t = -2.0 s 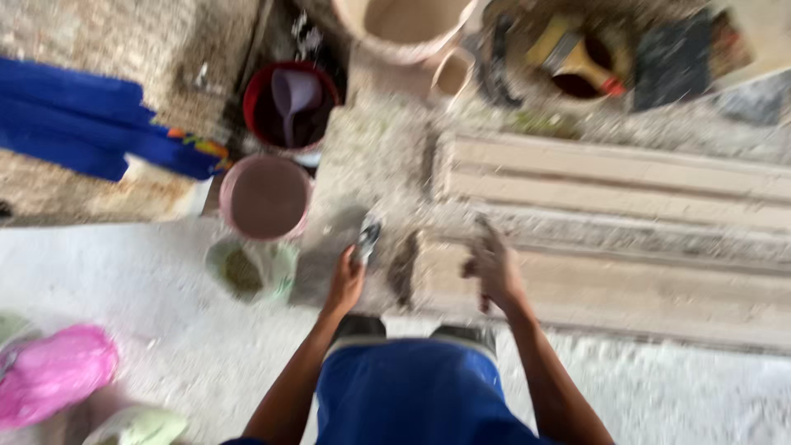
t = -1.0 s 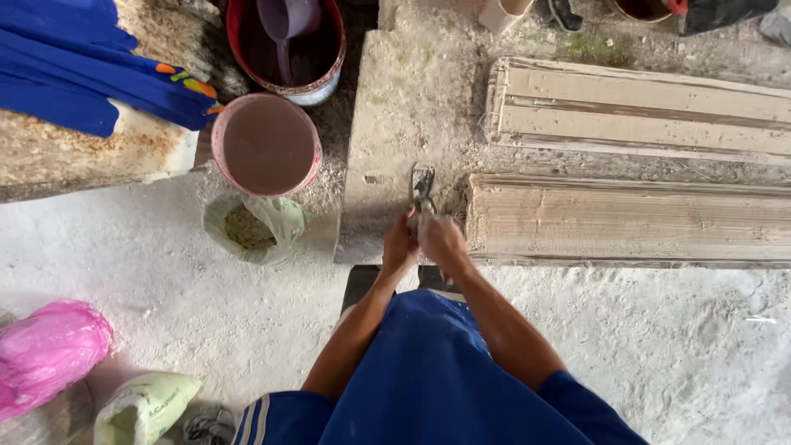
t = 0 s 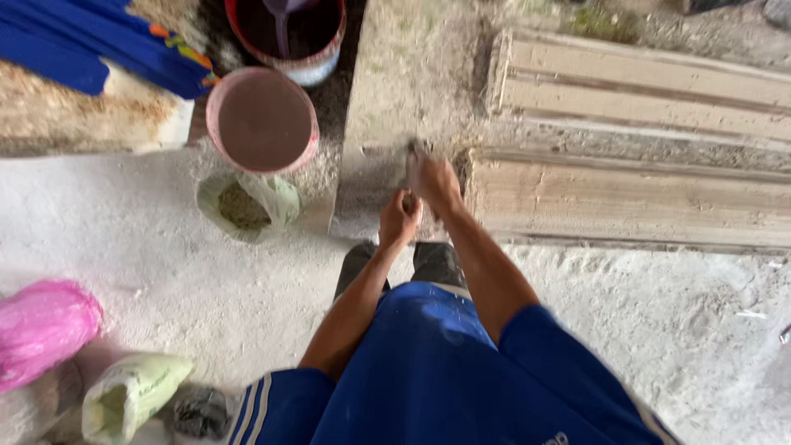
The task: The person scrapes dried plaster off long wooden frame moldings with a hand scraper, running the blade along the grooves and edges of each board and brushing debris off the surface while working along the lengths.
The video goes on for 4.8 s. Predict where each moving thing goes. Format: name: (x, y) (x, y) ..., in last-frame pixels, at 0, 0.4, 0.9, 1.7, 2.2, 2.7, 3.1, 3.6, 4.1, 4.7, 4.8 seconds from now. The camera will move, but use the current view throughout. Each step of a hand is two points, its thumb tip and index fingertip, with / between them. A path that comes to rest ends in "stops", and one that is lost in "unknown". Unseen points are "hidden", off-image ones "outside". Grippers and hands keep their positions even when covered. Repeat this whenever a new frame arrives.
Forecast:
putty knife with yellowish plaster-crusted handle: (412, 176) (413, 176) (415, 174) (404, 188) (403, 186) (403, 189) (403, 190) (379, 193) (378, 185) (375, 185) (371, 173)
dark-bladed scraper with red handle: (423, 169) (432, 168) (431, 185) (418, 211) (416, 177) (418, 207) (416, 216) (417, 220) (404, 217) (403, 212) (398, 192)
left hand: (420, 194)/(411, 188) (420, 195)/(409, 190) (422, 194)/(413, 187) (404, 203)/(409, 215) (404, 203)/(408, 214) (410, 206)/(410, 212) (404, 205)/(406, 212) (366, 193)/(353, 192) (367, 171)/(352, 157) stops
right hand: (408, 165)/(410, 165) (416, 161)/(419, 174) (420, 154)/(427, 145) (406, 186)/(413, 182) (402, 199)/(411, 196) (405, 178)/(412, 161) (412, 185)/(417, 177) (412, 230)/(409, 211) (401, 229)/(399, 198) (394, 210)/(395, 185) (401, 214)/(400, 183)

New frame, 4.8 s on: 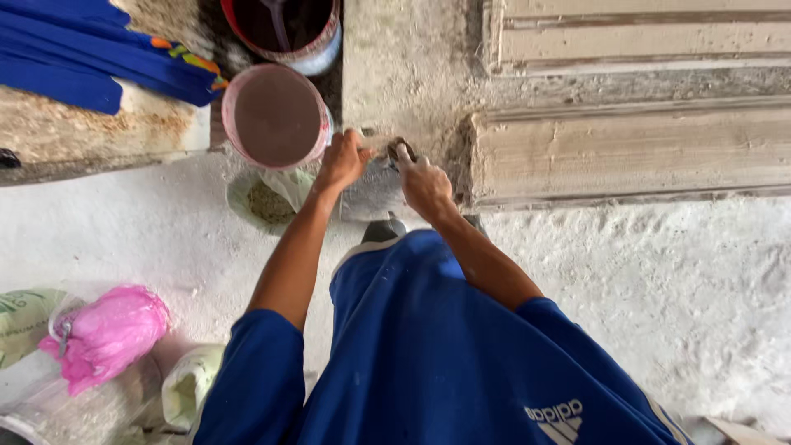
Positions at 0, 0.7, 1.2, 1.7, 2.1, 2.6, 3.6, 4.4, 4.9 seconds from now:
putty knife with yellowish plaster-crusted handle: (376, 147) (371, 169) (392, 185) (373, 71) (399, 174) stops
dark-bladed scraper with red handle: (409, 163) (406, 176) (432, 172) (502, 178) (501, 136) (470, 132) (471, 114) (481, 98) (469, 70)
left hand: (374, 148)/(357, 138) (367, 159)/(349, 153) (381, 190)/(359, 191) (369, 93)/(343, 100) (408, 146)/(380, 137) (468, 85)/(459, 94) (499, 90)/(494, 100) (466, 37)/(457, 22) (508, 32)/(490, 36)
right hand: (414, 186)/(410, 154) (409, 184)/(408, 157) (419, 172)/(427, 132) (495, 193)/(506, 167) (495, 155)/(501, 123) (473, 150)/(471, 123) (468, 132)/(470, 107) (483, 98)/(481, 77) (471, 97)/(467, 74)

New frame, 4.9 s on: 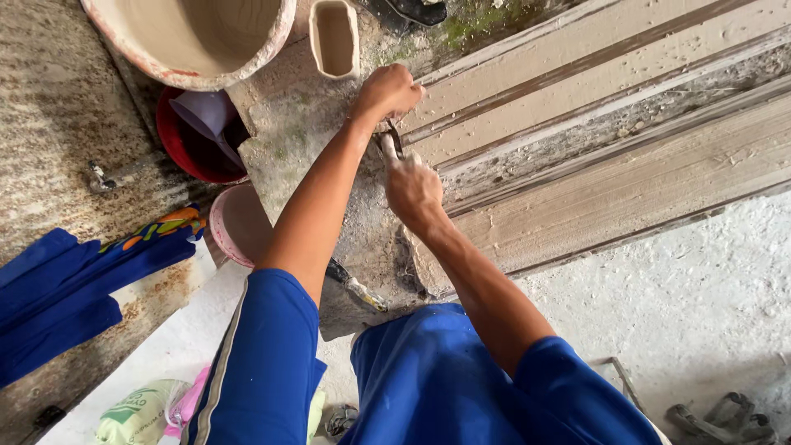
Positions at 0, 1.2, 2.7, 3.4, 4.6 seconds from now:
dark-bladed scraper with red handle: (394, 148) (413, 185) (399, 126) (483, 190) (638, 122)
left hand: (423, 91)/(407, 100) (425, 94)/(412, 102) (410, 143)/(406, 140) (411, 160)/(413, 160) (509, 138)/(499, 105)
right hand: (404, 176)/(395, 151) (416, 186)/(402, 157) (399, 127)/(393, 106) (473, 197)/(474, 167) (675, 90)/(653, 92)

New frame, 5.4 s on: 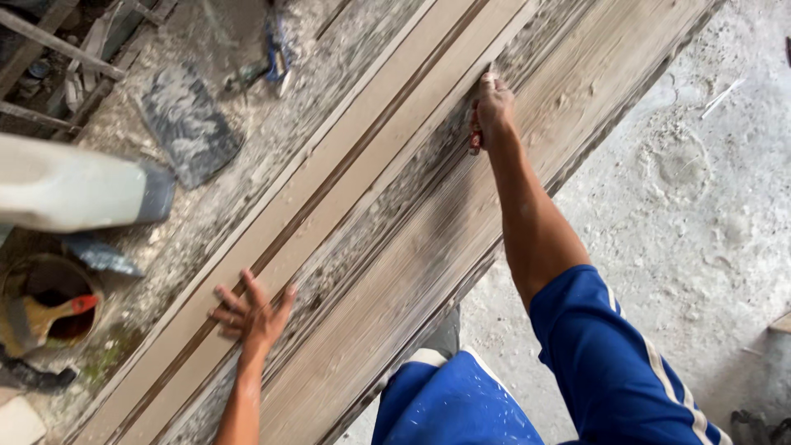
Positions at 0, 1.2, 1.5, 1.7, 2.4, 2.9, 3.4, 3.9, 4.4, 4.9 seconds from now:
dark-bladed scraper with red handle: (483, 101) outside outside outside outside outside outside outside outside outside
left hand: (294, 291)/(243, 272) outside outside outside outside outside outside outside outside outside
right hand: (488, 62)/(478, 72) outside outside outside outside outside outside outside outside outside

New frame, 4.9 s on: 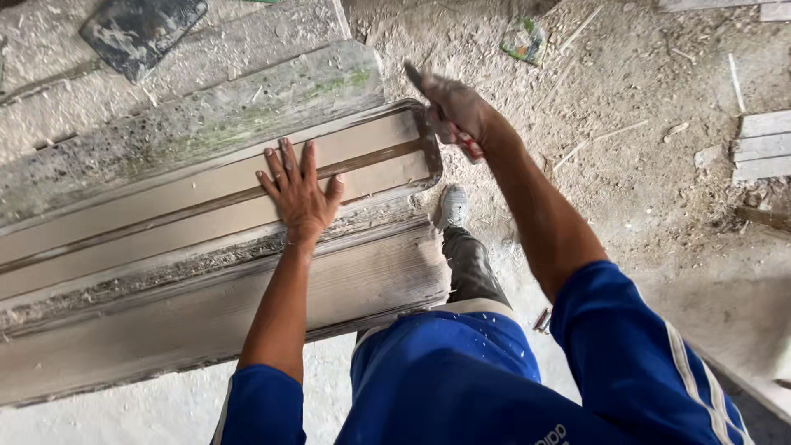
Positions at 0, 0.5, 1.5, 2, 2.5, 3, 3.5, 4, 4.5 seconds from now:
dark-bladed scraper with red handle: (435, 101) (456, 156) (445, 68) (389, 76) (332, 89) (261, 115) (182, 127) (211, 104) (180, 121)
left hand: (341, 176)/(308, 145) (303, 165)/(257, 150) (245, 153)/(207, 165) (246, 150)/(201, 163) (244, 147)/(206, 157) (237, 148)/(202, 154) (237, 146)/(205, 154) (234, 147)/(200, 156) (241, 143)/(212, 149)
right hand: (436, 78)/(428, 83) (454, 155)/(449, 131) (441, 89)/(421, 75) (393, 92)/(368, 88) (339, 105)/(316, 90) (268, 123)/(254, 109) (177, 137)/(171, 129) (212, 127)/(213, 112) (169, 139)/(173, 120)

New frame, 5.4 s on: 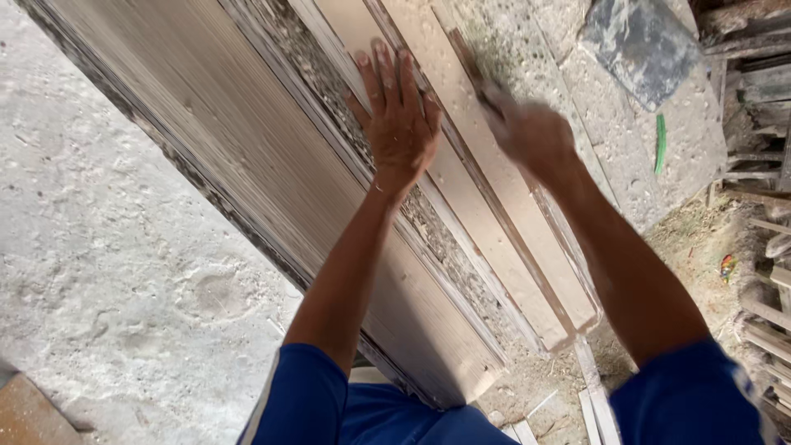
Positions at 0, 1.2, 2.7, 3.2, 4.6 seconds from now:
dark-bladed scraper with red handle: (498, 106) (452, 6) (551, 197) (539, 331) (429, 135)
left hand: (426, 92)/(403, 51) (432, 94)/(403, 53) (362, 214)/(317, 190) (373, 211)/(330, 189) (397, 223)/(355, 196)
right hand: (485, 111)/(486, 81) (431, 11)/outside (528, 204)/(535, 174) (527, 338)/(525, 309) (421, 155)/(416, 126)

